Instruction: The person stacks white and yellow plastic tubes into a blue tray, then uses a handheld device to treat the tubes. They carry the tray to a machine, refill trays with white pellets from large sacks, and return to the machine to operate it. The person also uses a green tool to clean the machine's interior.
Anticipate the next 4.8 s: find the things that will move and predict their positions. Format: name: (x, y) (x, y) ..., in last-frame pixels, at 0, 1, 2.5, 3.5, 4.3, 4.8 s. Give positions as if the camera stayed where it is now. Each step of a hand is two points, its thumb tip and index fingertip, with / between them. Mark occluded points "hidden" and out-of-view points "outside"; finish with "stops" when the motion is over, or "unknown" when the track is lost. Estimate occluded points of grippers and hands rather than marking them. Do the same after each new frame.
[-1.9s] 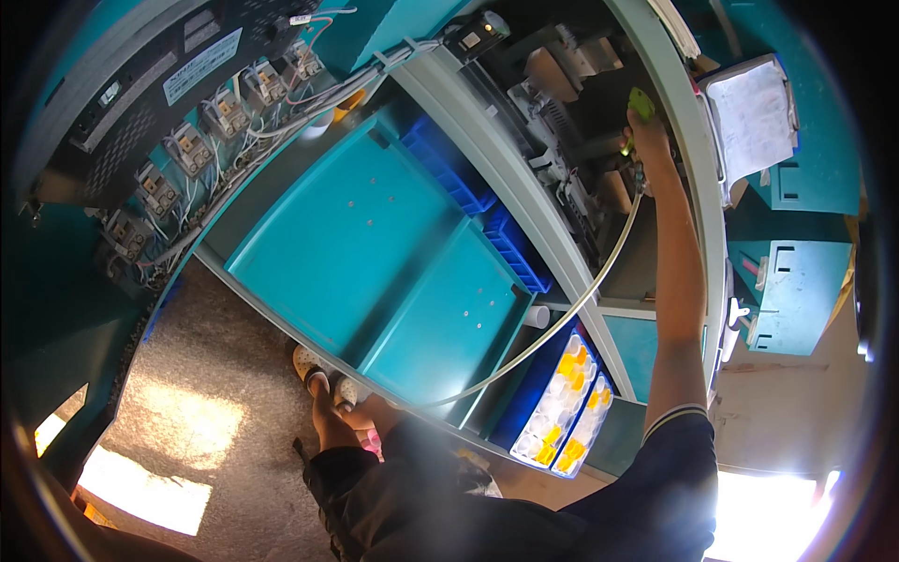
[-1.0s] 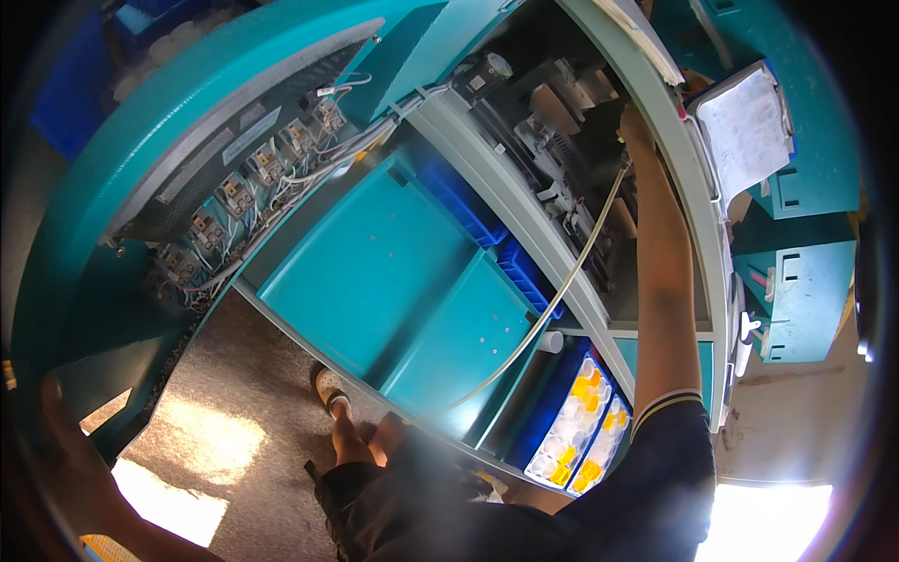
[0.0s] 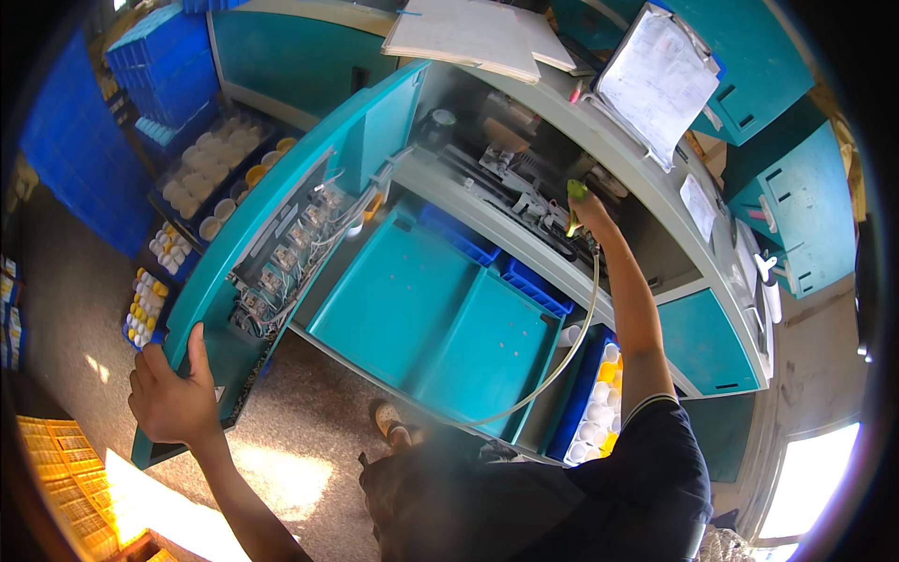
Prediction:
green air blow gun: (577, 192) (492, 124) (650, 235) hidden (617, 252) (588, 212)
teal machine door: (274, 246) (285, 238) (319, 256) (431, 317) stops
translucent air hose: (569, 358) (481, 319) (563, 373) (569, 363) (584, 392) (566, 369)
left hand: (194, 324)/(160, 353) (197, 325)/(167, 361) (223, 349)/(192, 380) (407, 449)/(369, 408) (423, 448)/(378, 413) (424, 453)/(377, 417)
right hand: (567, 197)/(567, 206) (491, 138)/(501, 136) (639, 236)/(645, 243) (633, 240)/(630, 238) (610, 257)/(610, 264) (583, 220)/(589, 223)

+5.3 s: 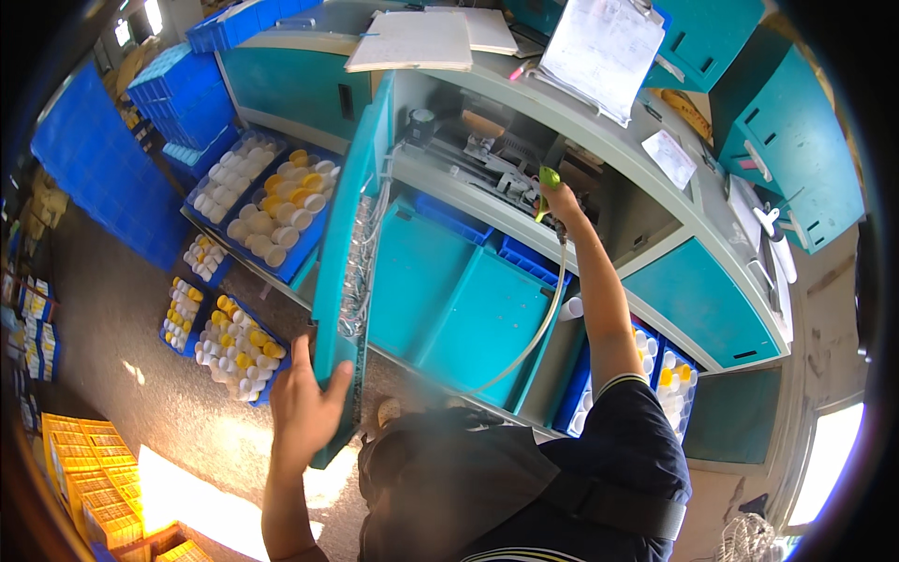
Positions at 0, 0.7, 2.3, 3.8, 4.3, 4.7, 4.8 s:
green air blow gun: (548, 178) (554, 167) (542, 116) (626, 193) (595, 208) (572, 233) (570, 236)
teal machine door: (351, 260) (360, 210) (294, 265) (378, 248) (529, 225) (574, 195) (549, 177)
translucent air hose: (538, 334) (547, 343) (546, 285) (567, 358) (598, 383) (593, 356) (593, 349)
left hand: (351, 364)/(313, 336) (404, 392)/(376, 323) (258, 375)/(245, 355) (408, 408)/(336, 343) (567, 383)/(574, 349) (604, 388)/(614, 365) (597, 394)/(621, 361)
right hand: (540, 183)/(540, 198) (545, 175)/(547, 182) (530, 93)/(535, 93) (616, 203)/(628, 209) (590, 221)/(591, 229) (569, 250)/(572, 250) (566, 248)/(575, 247)

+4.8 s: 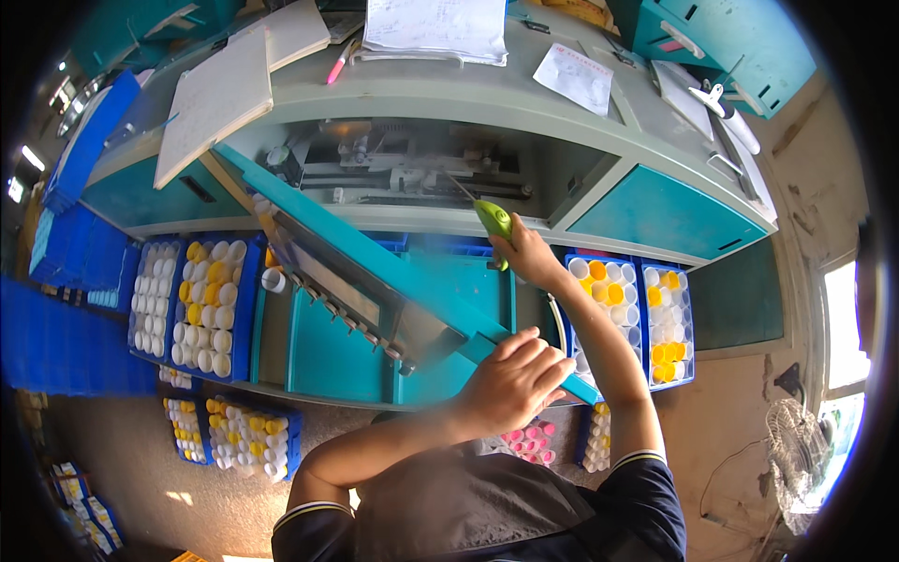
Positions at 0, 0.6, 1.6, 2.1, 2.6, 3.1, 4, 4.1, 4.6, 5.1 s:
green air blow gun: (493, 219) (658, 420) outside outside outside outside outside outside hidden hidden
teal machine door: (379, 281) (427, 181) (468, 269) (468, 269) hidden hidden hidden hidden hidden hidden
translucent air hose: (559, 323) (540, 519) outside (492, 543) outside outside outside outside outside outside
left hand: (558, 396)/(571, 362) (555, 216)/(597, 195) (456, 469)/(459, 464) unknown
right hand: (494, 236)/(504, 226) (650, 429)/(645, 426) unknown

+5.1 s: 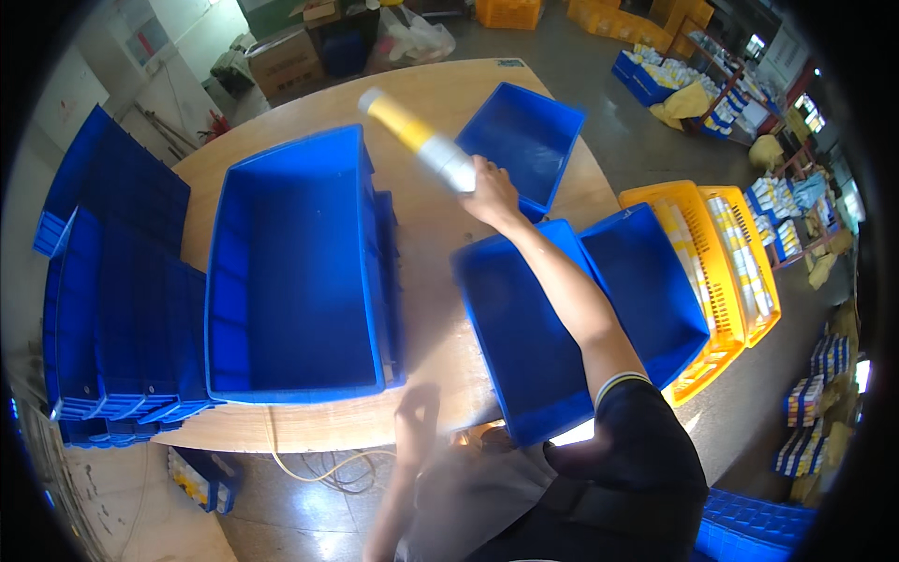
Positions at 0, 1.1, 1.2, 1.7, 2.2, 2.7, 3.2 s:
stack of nested plastic tubes: (428, 145) (522, 393) (515, 389) (513, 388) (499, 356) (512, 406) (499, 356)
white plastic tube: hidden (579, 262) (579, 262) (579, 262) (548, 273) (539, 305) (541, 290)
yellow plastic tube: hidden hidden (510, 293) (527, 260) (519, 253) stops
yellow plastic tube: hidden hidden (512, 317) (498, 283) (495, 263) stops
white plastic tube: hidden hidden hidden hidden hidden (497, 315) (471, 279)
left hand: (433, 397)/(431, 388) (509, 322)/(534, 332) (513, 326)/(534, 338) (490, 344)/(512, 353) (488, 321)/(505, 327) (506, 370)/(522, 377) (473, 321)/(508, 331)
right hand: (462, 199)/(475, 169) (534, 293)/(508, 309) (520, 290)/(496, 301) (499, 279)/(480, 296) (545, 258)/(544, 250) (489, 300)/(475, 320) (536, 298)/(533, 290)

